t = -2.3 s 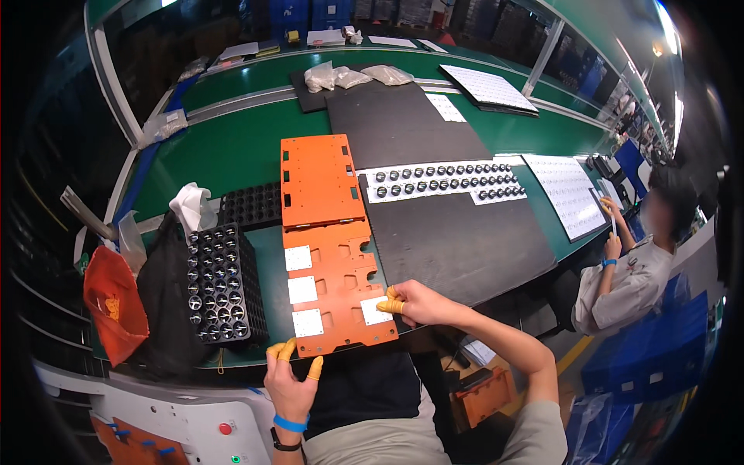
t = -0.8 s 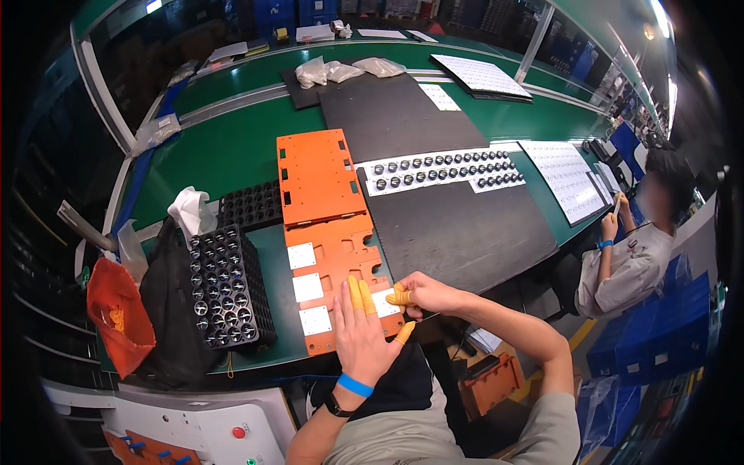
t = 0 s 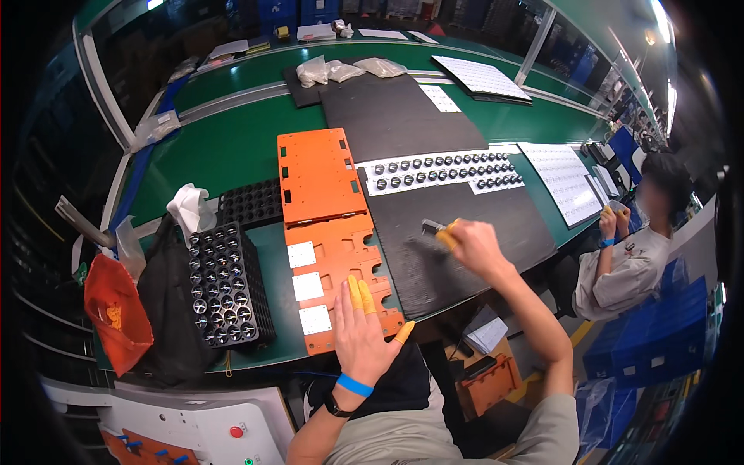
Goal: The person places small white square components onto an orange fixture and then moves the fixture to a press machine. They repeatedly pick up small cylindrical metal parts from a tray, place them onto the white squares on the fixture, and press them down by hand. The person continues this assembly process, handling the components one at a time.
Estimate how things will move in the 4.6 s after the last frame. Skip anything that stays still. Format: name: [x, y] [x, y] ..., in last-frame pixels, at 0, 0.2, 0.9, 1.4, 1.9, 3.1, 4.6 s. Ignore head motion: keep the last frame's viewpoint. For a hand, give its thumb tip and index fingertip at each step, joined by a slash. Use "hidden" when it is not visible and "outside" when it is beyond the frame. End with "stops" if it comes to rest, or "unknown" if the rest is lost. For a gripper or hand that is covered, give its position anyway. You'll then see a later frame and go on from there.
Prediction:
white square board with black lens: [434, 228] [469, 212] [472, 194] [471, 189] [469, 187] stops
white square board with black lens: [307, 286] [307, 286] [307, 286] [307, 286] [307, 286] [295, 288] [457, 201]
left hand: [411, 323]/[360, 284] [411, 322]/[361, 284] [409, 322]/[359, 286] [410, 325]/[360, 287] [410, 325]/[360, 289] [399, 324]/[386, 301] [407, 322]/[365, 285]
right hand: [445, 238]/[453, 240] [481, 216]/[482, 213] [473, 199]/[478, 188] [472, 193]/[477, 183] [472, 191]/[477, 182] [303, 292]/[308, 292] [457, 203]/[463, 193]

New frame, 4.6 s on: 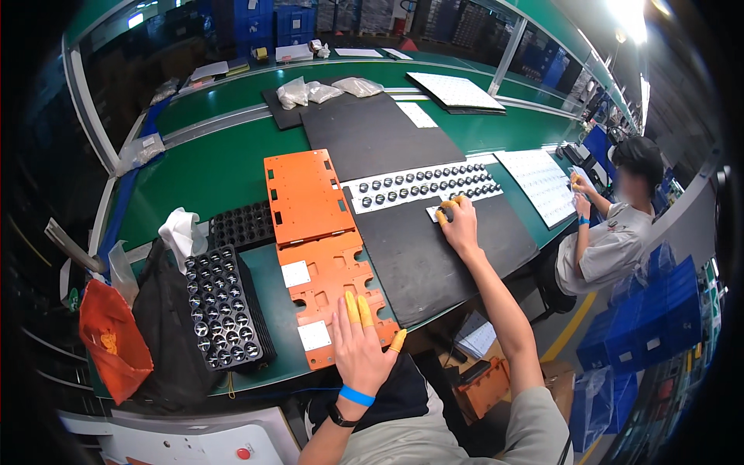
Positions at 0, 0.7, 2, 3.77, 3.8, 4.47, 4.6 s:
white square board with black lens: [295, 273] [295, 273] [295, 273] [432, 210] stops
right hand: [438, 214]/[444, 205] [442, 207]/[448, 197] [374, 235]/[377, 226] [434, 212]/[439, 203] stops

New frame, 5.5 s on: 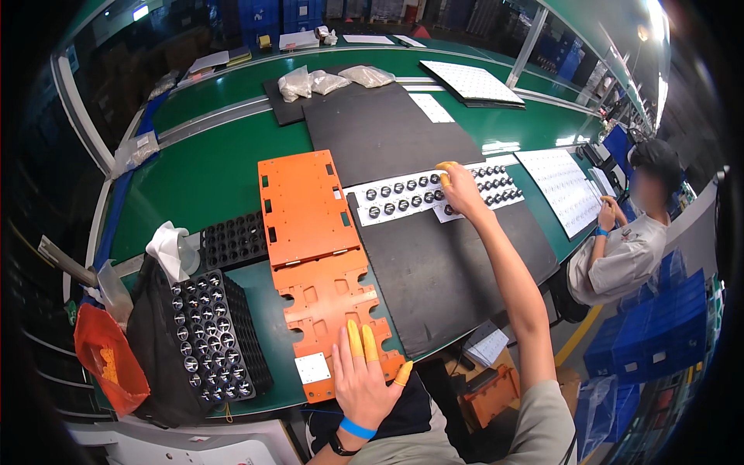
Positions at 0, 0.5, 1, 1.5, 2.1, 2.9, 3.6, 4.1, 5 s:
white square board with black lens: [312, 369] [312, 369] [312, 369] [312, 369] [367, 310] [423, 243] [432, 220] stops
right hand: [444, 176]/[441, 168] [435, 176]/[430, 175] [436, 182]/[432, 176] [330, 301]/[329, 283] [308, 364]/[318, 363] [439, 237]/[446, 236] [432, 220]/[441, 212] [432, 219]/[442, 211] [426, 131]/[432, 124]

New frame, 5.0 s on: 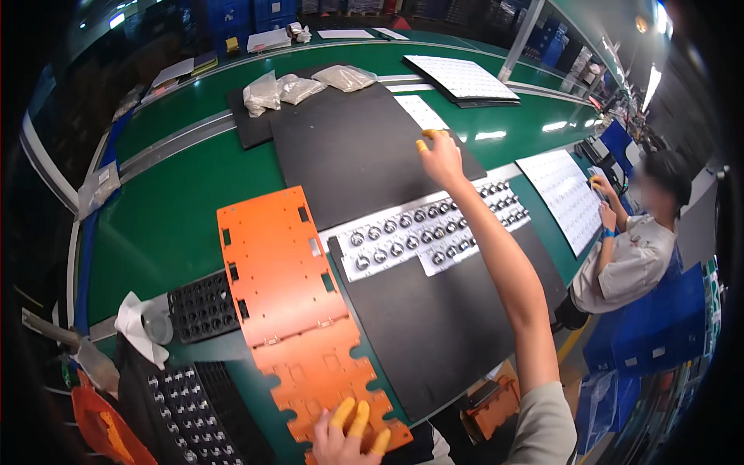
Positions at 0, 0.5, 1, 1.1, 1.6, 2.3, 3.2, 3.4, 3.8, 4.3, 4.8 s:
bunch of flat white square boards: [423, 115] [415, 108] [420, 125] [417, 130] [336, 182] [368, 182] [357, 186] stops
large black foam mat: [366, 153] [366, 153] [366, 153] [366, 153] [366, 153] [366, 153] [366, 153] [376, 144] [369, 150] [381, 145] [374, 153]
left hand: [382, 432]/[366, 406] [376, 446]/[367, 415] [379, 441]/[369, 414] [381, 437]/[370, 412] [381, 427]/[367, 406] [383, 427]/[369, 407] [383, 429]/[369, 406] [385, 433]/[371, 407] [387, 443]/[374, 411] [386, 436]/[375, 410] [387, 436]/[374, 407]
right hand: [419, 143]/[426, 134] [414, 113]/[423, 102] [414, 130]/[412, 119] [405, 137]/[403, 126] [328, 203]/[329, 178] [329, 181]/[336, 176] [430, 146]/[446, 142] [461, 151]/[477, 149] [470, 156]/[487, 152] [488, 154]/[481, 151] [486, 161]/[479, 156]

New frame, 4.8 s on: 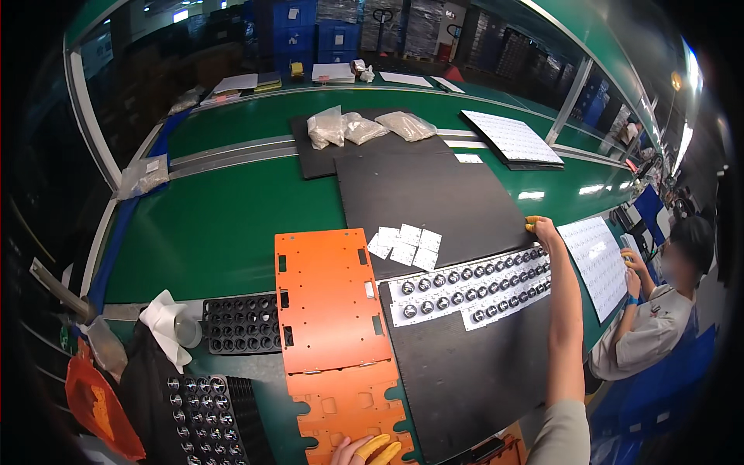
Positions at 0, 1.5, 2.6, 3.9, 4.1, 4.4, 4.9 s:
left hand: outside/[396, 446] [402, 453]/[394, 430] [404, 452]/[396, 428] [406, 460]/[397, 440] stops
right hand: [528, 225]/[522, 219] [383, 232]/[388, 229] [400, 264]/[405, 246] [399, 255]/[399, 246] [404, 258]/[401, 248] [401, 252]/[398, 243] [396, 253]/[395, 241]

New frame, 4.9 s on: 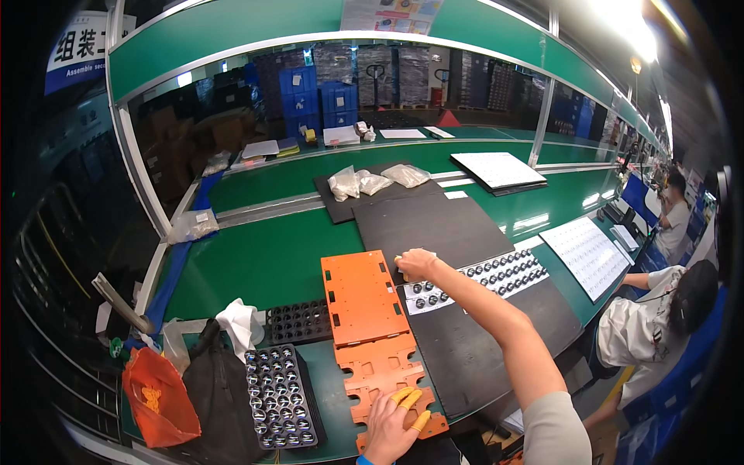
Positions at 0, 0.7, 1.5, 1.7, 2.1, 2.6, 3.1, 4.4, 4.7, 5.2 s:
bunch of flat white square boards: hidden hidden [379, 388] [378, 394] [380, 396] [384, 396] [377, 395] [383, 398] [385, 411] hidden
pair of flat white square boards: hidden hidden [432, 267] [432, 267] [428, 264] [425, 257] [423, 257] [405, 300] [381, 406] hidden
left hand: [428, 413]/[418, 395] [423, 411]/[415, 392] [368, 368]/[384, 359] [364, 376]/[374, 366] [366, 378]/[377, 368] [369, 378]/[381, 369] [363, 377]/[375, 367] [370, 378]/[384, 367] [365, 385]/[389, 376] [337, 412]/[352, 394]
right hand: [406, 272]/[405, 264] [409, 249]/[408, 238] [404, 405]/[402, 398] [406, 310]/[401, 301] [427, 273]/[426, 258] [429, 265]/[432, 262] [429, 262]/[431, 261] [409, 297]/[408, 281] [395, 410]/[384, 394] [278, 429]/[283, 414]

